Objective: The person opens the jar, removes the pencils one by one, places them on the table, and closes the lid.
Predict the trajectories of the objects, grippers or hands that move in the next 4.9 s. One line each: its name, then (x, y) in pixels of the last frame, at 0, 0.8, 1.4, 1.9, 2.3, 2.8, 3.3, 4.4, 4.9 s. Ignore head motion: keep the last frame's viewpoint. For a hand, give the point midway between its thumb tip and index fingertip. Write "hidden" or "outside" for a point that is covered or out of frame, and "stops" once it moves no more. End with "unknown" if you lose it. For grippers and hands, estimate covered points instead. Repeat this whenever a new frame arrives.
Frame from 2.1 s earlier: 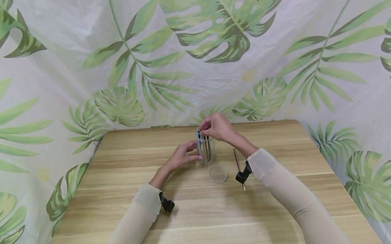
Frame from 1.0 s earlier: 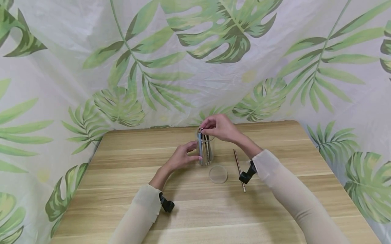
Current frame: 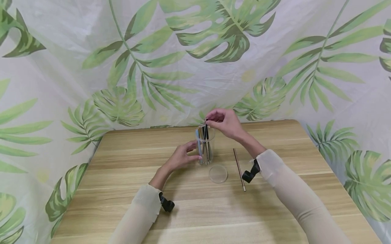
dark blue pencil: (206, 138) (211, 127) (218, 115) (230, 108) (241, 111) (249, 124) (252, 139) (249, 163) (247, 165)
right hand: (199, 121) (211, 108) (222, 96) (236, 87) (244, 89) (245, 101) (244, 117) (236, 141) (235, 146)

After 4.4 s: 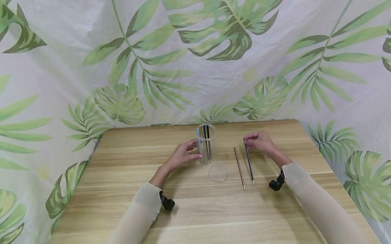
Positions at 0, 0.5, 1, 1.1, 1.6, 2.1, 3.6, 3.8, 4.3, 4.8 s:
right hand: (237, 141) (235, 145) (233, 147) (233, 147) (233, 147) (233, 148) (217, 129) (215, 127) (205, 125) (199, 125)

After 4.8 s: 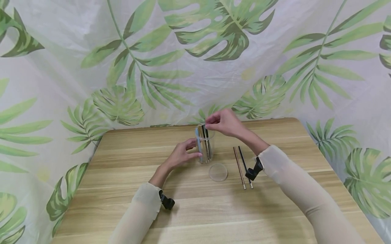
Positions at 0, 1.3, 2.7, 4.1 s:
right hand: (198, 126) (191, 131) (191, 131) (194, 125)

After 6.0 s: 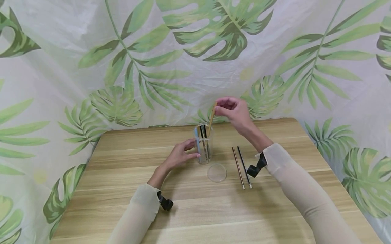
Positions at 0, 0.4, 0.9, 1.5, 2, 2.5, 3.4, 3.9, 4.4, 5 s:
yellow pencil: (211, 123) (212, 118) (220, 111) (231, 111) (242, 121) (250, 135) (253, 159) (252, 164) (251, 165) (250, 166)
right hand: (207, 107) (212, 100) (223, 91) (233, 90) (239, 99) (240, 113) (241, 139) (240, 143) (239, 145) (237, 147)

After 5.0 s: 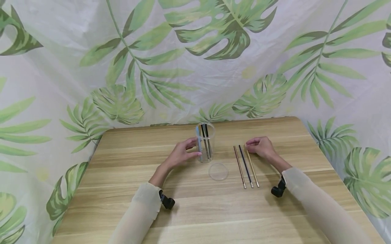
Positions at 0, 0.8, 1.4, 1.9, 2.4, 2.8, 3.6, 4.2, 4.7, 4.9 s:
right hand: (239, 146) (238, 147) (238, 146) (235, 137) (226, 130) (217, 125) (204, 123) (199, 126) (196, 128) (196, 128)

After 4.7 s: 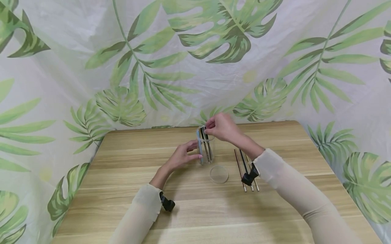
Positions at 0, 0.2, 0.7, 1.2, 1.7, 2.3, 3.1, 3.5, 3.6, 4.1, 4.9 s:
black pencil: hidden hidden hidden hidden hidden (204, 145) (205, 138) (206, 134) (207, 132) (211, 126) (221, 114)
right hand: (197, 130) (197, 130) (197, 129) (196, 130) (194, 132) (194, 133) (197, 124) (200, 120) (201, 118) (208, 109) (224, 95)

